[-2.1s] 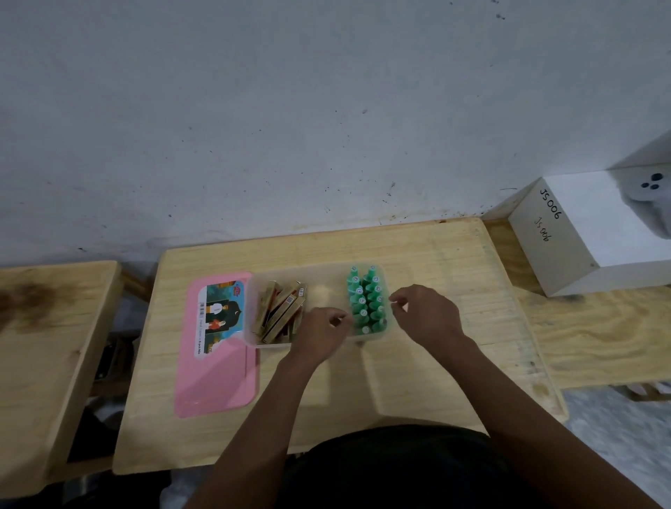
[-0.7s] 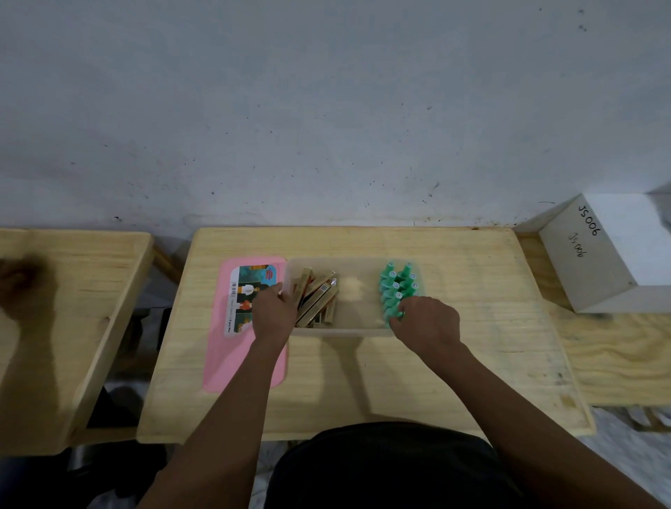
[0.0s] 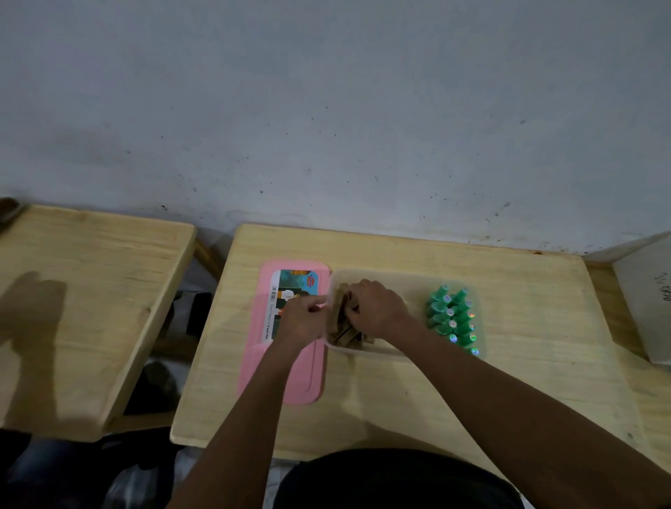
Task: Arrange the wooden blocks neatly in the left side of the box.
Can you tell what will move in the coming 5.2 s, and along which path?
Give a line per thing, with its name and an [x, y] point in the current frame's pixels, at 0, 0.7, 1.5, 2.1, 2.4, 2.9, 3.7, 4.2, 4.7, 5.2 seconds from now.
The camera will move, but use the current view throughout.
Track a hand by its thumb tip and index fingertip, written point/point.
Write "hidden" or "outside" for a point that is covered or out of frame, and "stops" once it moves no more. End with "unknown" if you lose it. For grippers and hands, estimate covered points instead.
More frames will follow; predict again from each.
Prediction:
right hand: [349, 304]/[349, 297] [367, 308]/[355, 297] [335, 306]/[344, 311] [334, 300]/[343, 283] [343, 291]/[342, 284] [344, 315]/[340, 297] [356, 300]/[384, 290] [383, 290]/[373, 285] [376, 291]/[371, 303] [356, 299]/[354, 309]

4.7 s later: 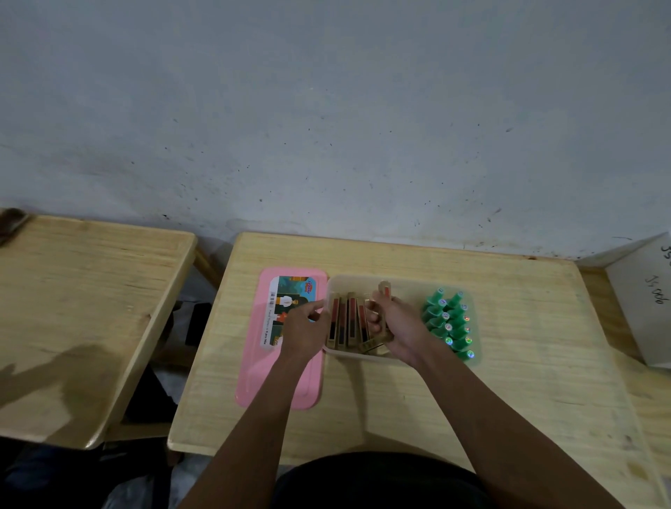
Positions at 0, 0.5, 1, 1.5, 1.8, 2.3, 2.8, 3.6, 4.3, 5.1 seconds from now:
wooden block with red-black stripe: [377, 312] [358, 318] [348, 319] stops
wooden block with red-black stripe: hidden hidden hidden [379, 342] [378, 340] [382, 310] [380, 319] [357, 319] [361, 323] [361, 323]
wooden block with red-black stripe: hidden hidden hidden [395, 353] [395, 353] [395, 353] [395, 353] [395, 353] [395, 353] [381, 337]
right hand: [373, 295]/[368, 306] [352, 304]/[351, 314] [345, 313]/[351, 327] [383, 325]/[376, 318] [382, 349]/[377, 335] [383, 295]/[368, 311] [377, 326]/[380, 320] [348, 309]/[355, 288] [388, 328]/[381, 324] [387, 325]/[384, 323]

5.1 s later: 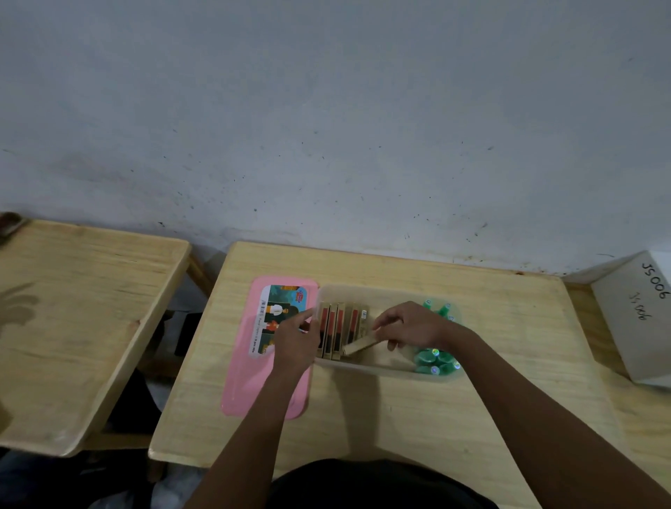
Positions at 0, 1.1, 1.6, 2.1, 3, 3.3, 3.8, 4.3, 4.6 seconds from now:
wooden block with red-black stripe: [364, 342] [357, 327] [354, 333] [356, 334] [358, 326] [354, 333] stops
right hand: [374, 334]/[372, 333] [346, 304]/[360, 310] [352, 319]/[355, 308] [360, 331]/[368, 325] [361, 340]/[363, 343] [368, 332]/[362, 342] [367, 320]/[364, 317] [353, 310]/[348, 305] [355, 310]/[356, 301]

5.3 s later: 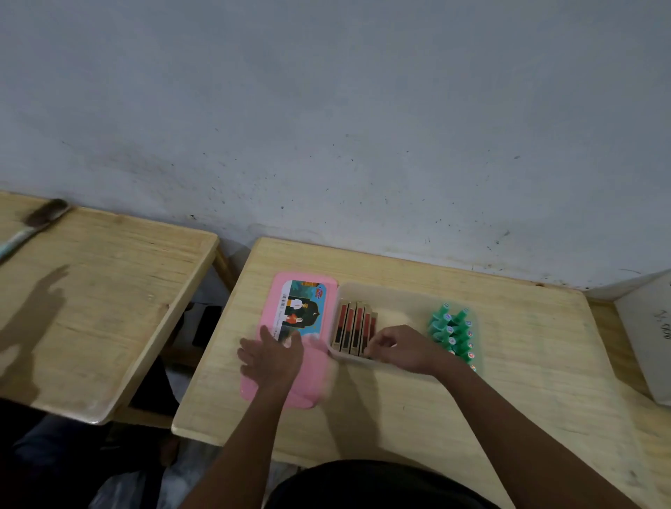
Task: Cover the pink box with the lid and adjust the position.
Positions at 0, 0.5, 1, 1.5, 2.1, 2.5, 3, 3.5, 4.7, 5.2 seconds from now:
pink lid with picture label: [291, 339] [295, 341] [337, 243] [409, 326] [408, 330] [404, 328] [404, 327] [406, 327] [424, 270] [423, 270]
clear plastic box: [405, 330] [405, 330] [405, 330] [405, 330] [405, 330] hidden hidden hidden [419, 281] [418, 282]
left hand: [295, 332]/[264, 332] [269, 330]/[261, 334] [312, 246]/[310, 252] [327, 297]/[323, 296] [340, 314]/[329, 321] [345, 319]/[332, 304] [362, 307]/[344, 279] [365, 306]/[347, 279] [365, 251]/[364, 269] [367, 252]/[366, 273]
right hand: [366, 351]/[369, 354] [372, 365]/[369, 365] [393, 315]/[383, 318] [489, 326]/[479, 309] [468, 313]/[476, 312] [469, 317]/[478, 301] [451, 313]/[459, 298] [447, 311]/[464, 296] [478, 277]/[473, 266] [481, 276]/[474, 270]

